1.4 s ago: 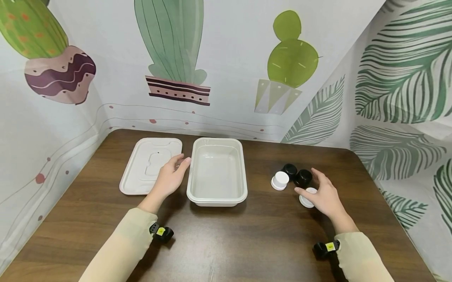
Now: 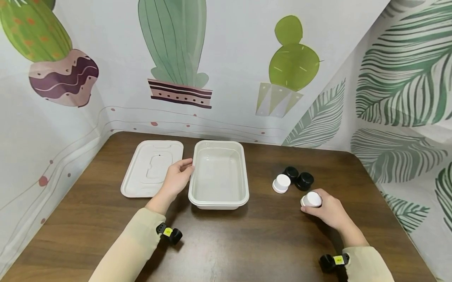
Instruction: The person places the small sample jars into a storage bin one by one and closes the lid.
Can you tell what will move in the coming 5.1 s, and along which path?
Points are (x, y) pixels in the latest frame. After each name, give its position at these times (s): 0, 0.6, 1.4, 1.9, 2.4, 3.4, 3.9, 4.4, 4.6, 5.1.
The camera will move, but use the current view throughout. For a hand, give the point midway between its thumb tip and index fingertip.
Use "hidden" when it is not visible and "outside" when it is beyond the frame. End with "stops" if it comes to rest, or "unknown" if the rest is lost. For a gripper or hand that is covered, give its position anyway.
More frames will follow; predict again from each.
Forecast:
small white sample jar: (311, 201) (314, 197) (313, 191) (308, 183) (305, 175) (291, 170) (282, 167) (274, 168) (271, 167) (265, 165)
right hand: (308, 203) (311, 198) (310, 190) (305, 182) (301, 175) (287, 168) (278, 166) (270, 166) (268, 166) (262, 165)

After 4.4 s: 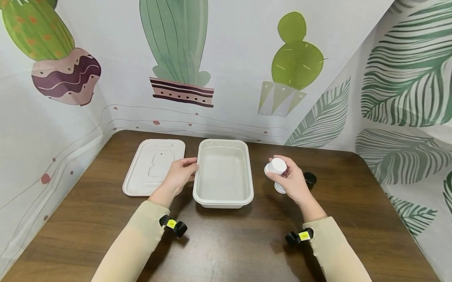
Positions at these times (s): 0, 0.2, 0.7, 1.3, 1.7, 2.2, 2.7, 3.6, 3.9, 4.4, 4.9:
small white sample jar: (276, 168) (273, 167) (267, 165) (259, 165) (254, 164) (249, 164) (243, 164) (230, 166) (225, 167) (219, 169) (216, 168)
right hand: (272, 166) (270, 166) (264, 165) (257, 164) (252, 163) (246, 164) (240, 164) (226, 167) (222, 168) (216, 169) (213, 168)

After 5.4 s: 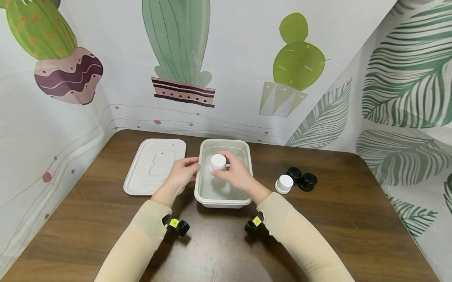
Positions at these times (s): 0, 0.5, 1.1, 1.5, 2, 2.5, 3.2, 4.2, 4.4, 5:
right hand: (214, 163) (208, 161) (213, 162) (214, 165) (214, 165) (214, 165) (212, 162) (221, 157) (223, 157) (234, 156)

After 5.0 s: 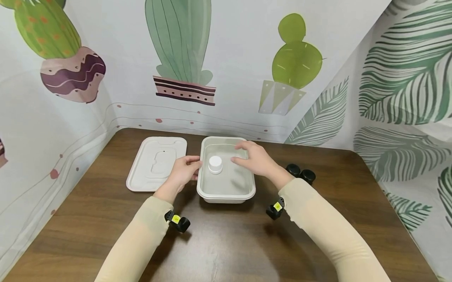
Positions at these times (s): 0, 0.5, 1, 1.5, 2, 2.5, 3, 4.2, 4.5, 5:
right hand: (234, 153) (242, 154) (250, 157) (258, 160) (267, 162) (276, 164) (280, 168) (281, 174) (279, 175) (278, 177)

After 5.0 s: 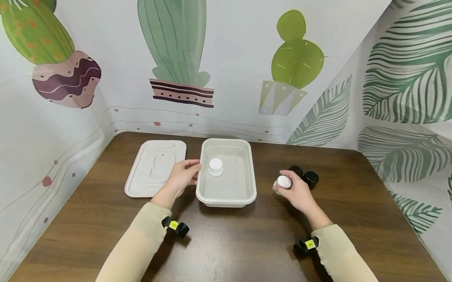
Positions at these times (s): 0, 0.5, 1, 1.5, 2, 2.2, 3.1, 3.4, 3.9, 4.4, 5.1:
small white sample jar: (282, 184) (281, 185) (281, 186) (282, 186) (280, 185) (278, 184) (274, 174) (273, 171) (269, 168) (263, 166) (255, 164)
right hand: (279, 180) (280, 183) (279, 184) (278, 184) (277, 183) (276, 181) (271, 171) (269, 168) (264, 165) (260, 164) (252, 162)

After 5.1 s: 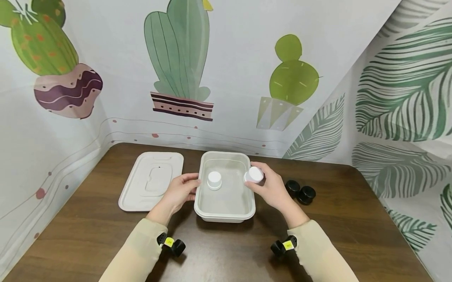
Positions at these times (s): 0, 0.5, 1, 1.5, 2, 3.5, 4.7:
small white sample jar: (254, 176) (247, 176) (240, 178) (233, 179) (228, 180) (217, 187) (214, 192)
right hand: (250, 174) (244, 174) (236, 175) (229, 177) (224, 178) (213, 187) (211, 193)

